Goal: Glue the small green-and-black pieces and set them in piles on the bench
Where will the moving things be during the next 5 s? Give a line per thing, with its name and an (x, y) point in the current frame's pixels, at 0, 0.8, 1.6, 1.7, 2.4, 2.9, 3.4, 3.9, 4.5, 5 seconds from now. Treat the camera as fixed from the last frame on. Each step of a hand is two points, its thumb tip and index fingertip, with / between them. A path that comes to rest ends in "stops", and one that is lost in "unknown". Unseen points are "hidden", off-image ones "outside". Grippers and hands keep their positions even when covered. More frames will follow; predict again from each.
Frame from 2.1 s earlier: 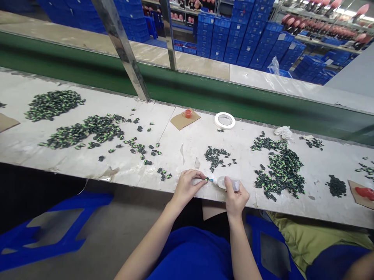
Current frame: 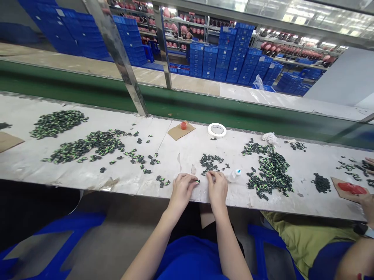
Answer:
clear glue bottle with blue nozzle: (235, 176) (235, 176) (235, 176) (235, 176) (235, 176) (235, 176) (235, 176) (236, 180) (227, 188) (225, 188)
small green-and-black piece: (198, 181) (198, 180) (206, 184) (206, 185) (211, 188) (218, 190) hidden hidden hidden hidden
small black piece: (207, 173) (200, 180) (207, 184) (208, 185) (212, 188) (219, 190) hidden hidden hidden hidden
small green-and-black piece: (167, 183) (167, 183) (167, 183) (167, 183) (167, 183) (167, 183) (168, 183) (202, 180) (206, 183) (206, 184)
left hand: (195, 182)/(199, 181) (193, 180)/(198, 179) (204, 186)/(207, 184) (204, 186)/(207, 184) (209, 189)/(211, 185) (216, 192)/(217, 185) (166, 182)/(171, 182) (198, 181)/(202, 182) (205, 185)/(205, 180) (205, 186)/(205, 181)
right hand: (208, 173)/(207, 173) (201, 180)/(199, 182) (208, 186)/(206, 188) (208, 186)/(207, 189) (213, 190)/(212, 191) (218, 192)/(218, 193) (238, 182)/(251, 176) (227, 180)/(236, 181) (226, 183)/(228, 194) (224, 183)/(229, 197)

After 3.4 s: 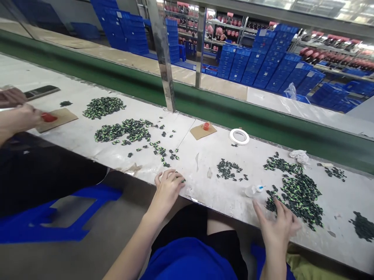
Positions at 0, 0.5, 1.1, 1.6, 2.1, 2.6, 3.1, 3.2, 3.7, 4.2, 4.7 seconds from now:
clear glue bottle with blue nozzle: (253, 191) (255, 198) (243, 204) (242, 204) (242, 204) (253, 203) (255, 185) stops
small green-and-black piece: (183, 182) (217, 188) (221, 192) (220, 193) (220, 193) (220, 193) (219, 194) (219, 194) (219, 194) (221, 194) (227, 198)
small black piece: hidden hidden hidden hidden hidden hidden hidden hidden (226, 190) (224, 195) (229, 198)
left hand: (182, 181)/(186, 183) (213, 189)/(217, 190) (219, 195)/(220, 189) (219, 195)/(219, 190) (220, 195)/(220, 193) (219, 196)/(220, 191) (217, 177)/(219, 179) (217, 179)/(219, 181) (223, 192)/(225, 190) (218, 195)/(221, 195) (228, 198)/(227, 196)
right hand: (256, 201)/(272, 197) (245, 196)/(254, 199) (243, 199)/(243, 210) (242, 198)/(244, 214) (241, 197)/(244, 215) (255, 200)/(251, 206) (248, 187)/(265, 184) (250, 190)/(270, 189) (230, 192)/(227, 192) (225, 193)/(225, 194) (233, 200)/(229, 199)

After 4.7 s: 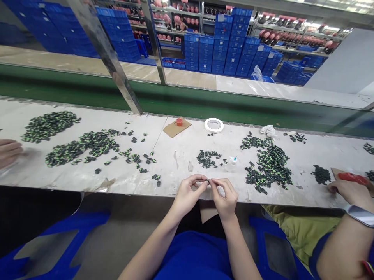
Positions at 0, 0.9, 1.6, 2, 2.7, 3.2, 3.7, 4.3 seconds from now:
clear glue bottle with blue nozzle: (232, 163) (232, 163) (232, 163) (232, 163) (231, 175) (223, 182) stops
small green-and-black piece: (208, 182) (212, 187) (234, 180) hidden hidden hidden hidden hidden
small black piece: (209, 182) (214, 187) (235, 180) hidden hidden hidden hidden hidden
small green-and-black piece: (158, 184) (158, 184) (158, 184) (160, 179) (201, 181) stops
left hand: (208, 182)/(208, 181) (210, 190)/(213, 187) (190, 181)/(190, 176) (160, 181)/(160, 181) (200, 183)/(202, 184) (201, 184)/(201, 179) stops
right hand: (212, 182)/(209, 183) (211, 191)/(214, 181) (233, 181)/(237, 177) (227, 168)/(237, 163) (238, 174)/(236, 180) (225, 177)/(225, 188) stops

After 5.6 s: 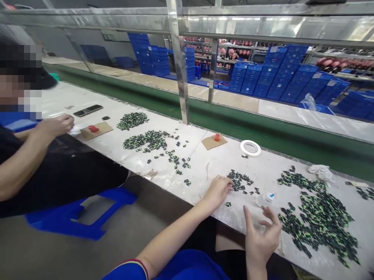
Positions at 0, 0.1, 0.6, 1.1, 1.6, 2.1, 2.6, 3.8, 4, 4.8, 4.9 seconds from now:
clear glue bottle with blue nozzle: (266, 199) (266, 199) (266, 199) (266, 199) (266, 199) (266, 199) (266, 199) (269, 201) (274, 207) (253, 216) (249, 215)
small green-and-black piece: (228, 205) (228, 204) (228, 204) (230, 207) (231, 211) (235, 214) (237, 221) hidden hidden hidden hidden
small black piece: hidden (241, 195) (247, 208) (233, 207) (232, 211) (236, 215) (239, 222) hidden hidden hidden hidden
small green-and-black piece: hidden hidden hidden hidden hidden hidden hidden (191, 184) (201, 189) (223, 203) (224, 203)
left hand: (231, 188)/(235, 188) (238, 195)/(242, 195) (228, 207)/(228, 199) (226, 207)/(230, 207) (226, 209)/(233, 212) (233, 217)/(235, 215) (237, 223)/(239, 223) (190, 185)/(193, 187) (199, 190)/(204, 191) (221, 205)/(225, 198) (222, 204)/(224, 199)
right hand: (246, 206)/(269, 204) (240, 208)/(249, 203) (249, 210)/(247, 207) (236, 209)/(233, 208) (233, 213)/(231, 212) (238, 220)/(239, 207) (239, 225)/(239, 211) (256, 200)/(268, 204) (264, 209)/(273, 211) (253, 211)/(251, 220) (248, 210)/(246, 219)

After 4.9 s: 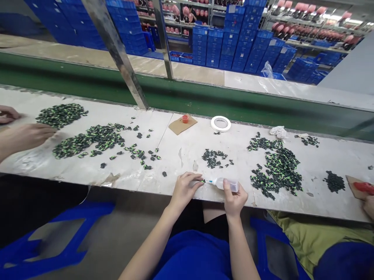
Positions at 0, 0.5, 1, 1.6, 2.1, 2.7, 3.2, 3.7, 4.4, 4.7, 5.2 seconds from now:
clear glue bottle with blue nozzle: (226, 184) (222, 183) (223, 183) (245, 171) (243, 168) stops
small green-and-black piece: (203, 180) (204, 181) (204, 181) (203, 179) (204, 179) (202, 175) (204, 180) (209, 183) (211, 189) (213, 190) hidden
small black piece: hidden hidden hidden hidden (215, 166) (205, 175) (205, 179) (210, 182) (212, 188) (214, 189) hidden
left hand: (202, 182)/(203, 177) (203, 183)/(202, 179) (204, 182)/(202, 179) (202, 183)/(204, 178) (202, 180)/(204, 179) (197, 176)/(201, 174) (200, 180)/(206, 179) (204, 185)/(209, 183) (208, 192)/(212, 188) (209, 191)/(213, 186) (164, 173)/(171, 171)
right hand: (225, 180)/(225, 188) (221, 179)/(222, 190) (221, 179)/(223, 191) (236, 171)/(250, 169) (216, 169)/(212, 168) (209, 174)/(203, 173) (206, 183)/(203, 182) (209, 186)/(208, 181) (211, 192)/(214, 185) (213, 191)/(215, 182) (258, 178)/(272, 173)

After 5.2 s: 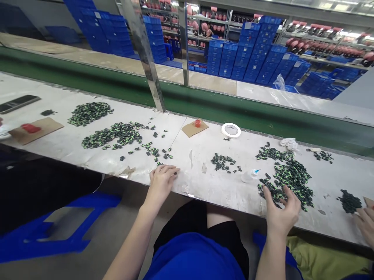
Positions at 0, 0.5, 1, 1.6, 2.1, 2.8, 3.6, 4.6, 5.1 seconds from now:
clear glue bottle with blue nozzle: (251, 176) (251, 178) (242, 192) (234, 190) (234, 191) (254, 177) stops
small green-and-black piece: (176, 173) (202, 180) (214, 185) (214, 185) (214, 185) (215, 186) (215, 187) (218, 183) (220, 186)
small black piece: hidden hidden hidden hidden hidden hidden (226, 173) (221, 184) (220, 185)
left hand: (174, 172)/(181, 171) (201, 179)/(204, 181) (213, 188)/(215, 183) (214, 187)/(214, 183) (214, 187)/(214, 183) (213, 187)/(214, 184) (213, 187)/(215, 188) (215, 185)/(217, 182) (215, 187)/(220, 185)
right hand: (266, 187)/(281, 184) (242, 179)/(251, 177) (242, 189)/(240, 193) (231, 186)/(232, 198) (232, 185)/(232, 199) (247, 179)/(260, 180) (228, 176)/(224, 176) (226, 184)/(222, 181) (222, 188)/(218, 184)

